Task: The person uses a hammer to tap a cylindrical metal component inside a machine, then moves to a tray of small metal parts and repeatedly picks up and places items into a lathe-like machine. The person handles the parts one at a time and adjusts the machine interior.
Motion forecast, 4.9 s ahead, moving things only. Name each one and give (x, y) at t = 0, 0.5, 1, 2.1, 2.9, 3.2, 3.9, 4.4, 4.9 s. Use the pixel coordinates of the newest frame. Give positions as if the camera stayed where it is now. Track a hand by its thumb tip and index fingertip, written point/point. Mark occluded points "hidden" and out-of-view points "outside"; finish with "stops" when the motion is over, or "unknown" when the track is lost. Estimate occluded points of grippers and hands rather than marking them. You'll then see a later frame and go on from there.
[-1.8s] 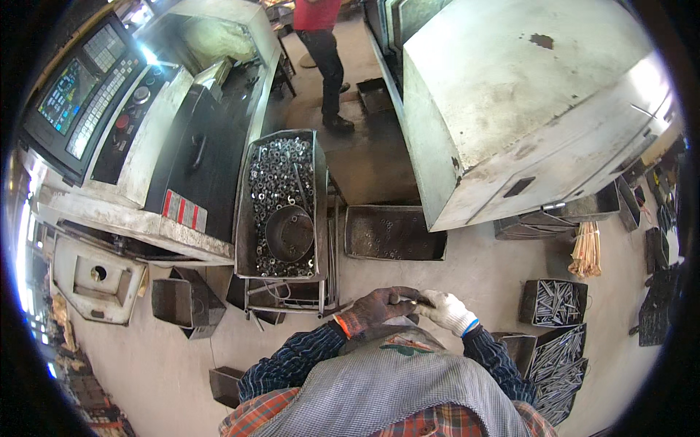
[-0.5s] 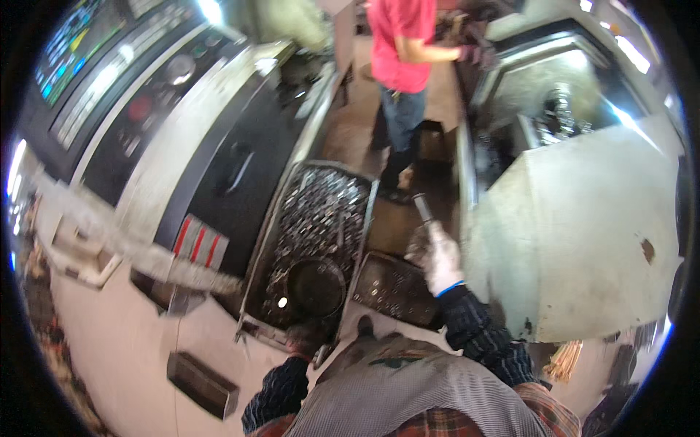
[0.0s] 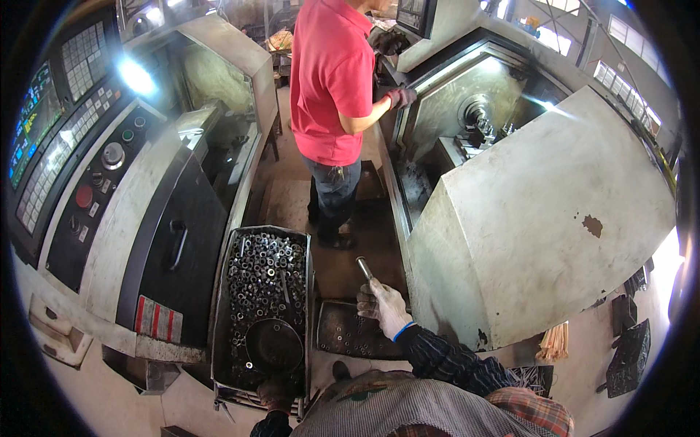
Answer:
short steel cylindrical rod: (365, 270) (364, 288) (355, 290) (345, 298) (338, 322) (306, 350) (244, 246) stops
right hand: (373, 280)/(364, 288) (373, 298)/(365, 308) (365, 297)/(356, 307) (353, 305)/(349, 314) (349, 331)/(353, 336) (311, 351)/(326, 344) (321, 350)/(329, 345) (341, 351)/(349, 339) (335, 314)/(337, 311)

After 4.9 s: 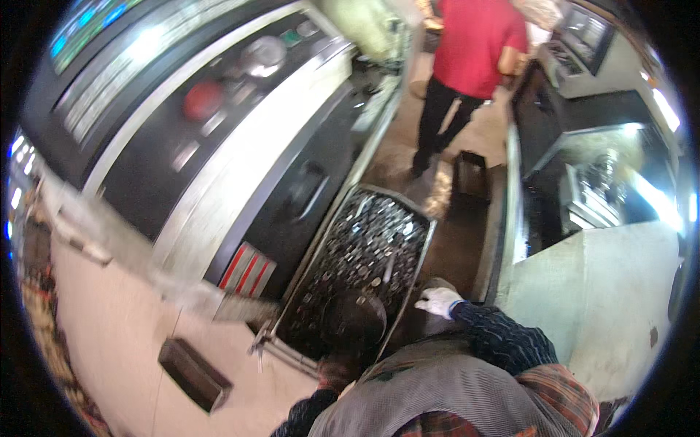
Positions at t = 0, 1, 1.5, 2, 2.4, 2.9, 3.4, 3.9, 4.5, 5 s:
left hand: (357, 361)/(349, 352) (346, 176)/(335, 165) (336, 134)/(322, 124) (358, 90)/(343, 82) (296, 137)/(275, 139) (313, 138)/(296, 138) (363, 232)/(352, 233) (396, 259)/(373, 270) (382, 253)/(363, 264) (378, 262)/(375, 271)
right hand: (422, 305)/(423, 303) (423, 264)/(425, 262) (432, 241)/(433, 242) (466, 214)/(464, 219) (471, 196)/(466, 200) (476, 184)/(473, 186) (466, 173)/(462, 175) (454, 169)/(450, 170) (456, 172)/(452, 172) (450, 160)/(443, 165)

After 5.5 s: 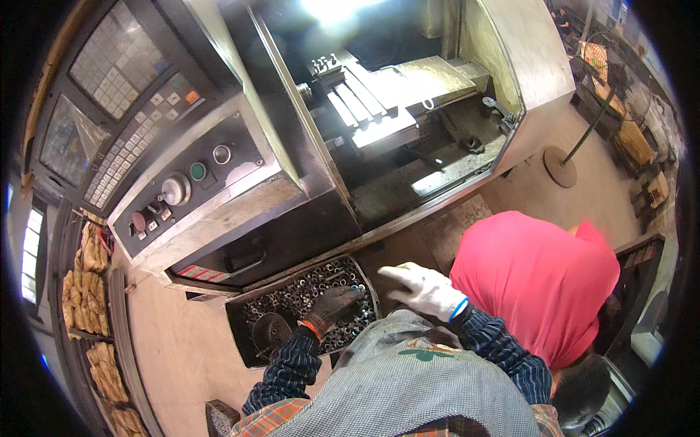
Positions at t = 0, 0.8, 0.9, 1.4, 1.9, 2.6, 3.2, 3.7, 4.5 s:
small steel nut: (357, 291) (369, 209) (371, 196) (363, 187) (339, 121) (313, 103) (314, 104) (314, 99) (311, 97)
left hand: (357, 292)/(359, 298) (218, 166)/(187, 160) (222, 158)/(194, 149) (228, 165)/(198, 157) (213, 186)/(182, 194) (208, 198)/(191, 196) (225, 203)/(195, 191) (214, 233)/(184, 229) (212, 235)/(185, 234)
right hand: (392, 296)/(385, 273) (373, 215)/(367, 206) (372, 200)/(366, 194) (367, 182)/(363, 181) (347, 119)/(342, 117) (317, 93)/(316, 98) (319, 94)/(318, 98) (314, 91)/(314, 97) (302, 104)/(313, 96)

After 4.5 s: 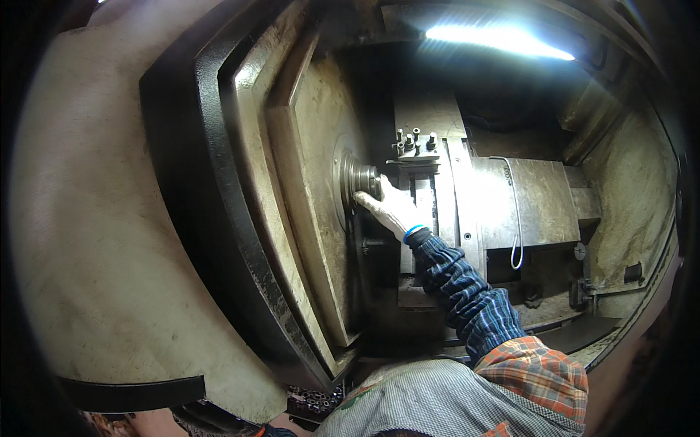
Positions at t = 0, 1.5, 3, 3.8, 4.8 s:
left hand: (198, 389)/(173, 389) (193, 366)/(171, 361) (213, 390)/(187, 379) (280, 402)/(250, 386) (304, 378)/(306, 382)
right hand: (360, 196)/(383, 174) (378, 182)/(378, 182) (390, 162)/(392, 161) (380, 369)/(373, 364) (386, 364)/(385, 354)

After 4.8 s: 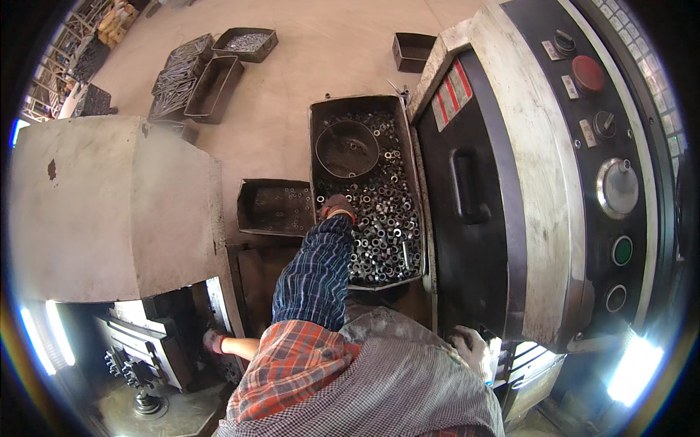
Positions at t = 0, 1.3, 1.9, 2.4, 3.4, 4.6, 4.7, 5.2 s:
small steel nut: hidden hidden hidden hidden (513, 358) (526, 351) stops
left hand: (345, 211)/(338, 214) (376, 232)/(374, 222) (379, 244)/(382, 230) (344, 223)/(338, 214) (373, 184)/(377, 175) (574, 312)/(605, 233) (566, 322)/(600, 244) (371, 222)/(377, 207)
right hand: (458, 338)/(459, 328) (486, 342)/(482, 339) (486, 344)/(484, 340) (488, 348)/(487, 342) (530, 366)/(526, 359) (535, 369)/(538, 347) (530, 365)/(539, 354) (526, 363)/(540, 358)

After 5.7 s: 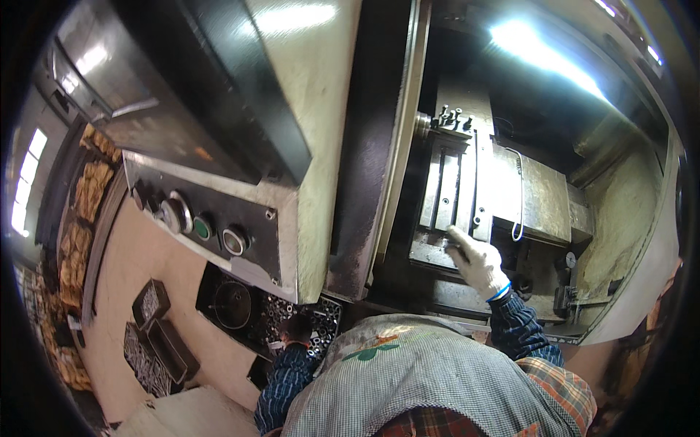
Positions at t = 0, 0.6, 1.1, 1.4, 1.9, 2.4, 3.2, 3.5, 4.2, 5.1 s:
small steel nut: hidden (313, 334) (423, 172) (424, 143) (419, 137) stops
left hand: (310, 317)/(305, 319) (307, 337)/(308, 329) (319, 305)/(307, 277) (221, 276)/(177, 251) (256, 275)/(224, 251) (269, 277)/(237, 243) (213, 288)/(166, 267) (249, 274)/(192, 261) (242, 275)/(197, 266) (248, 269)/(199, 255)
right hand: (450, 250)/(452, 227) (383, 314)/(370, 271) (430, 194)/(428, 169) (437, 137)/(429, 141) (435, 130)/(422, 133) (437, 128)/(427, 131) (434, 132)/(429, 134) (440, 133)/(429, 135) (428, 130)/(423, 137) (427, 128)/(421, 135)

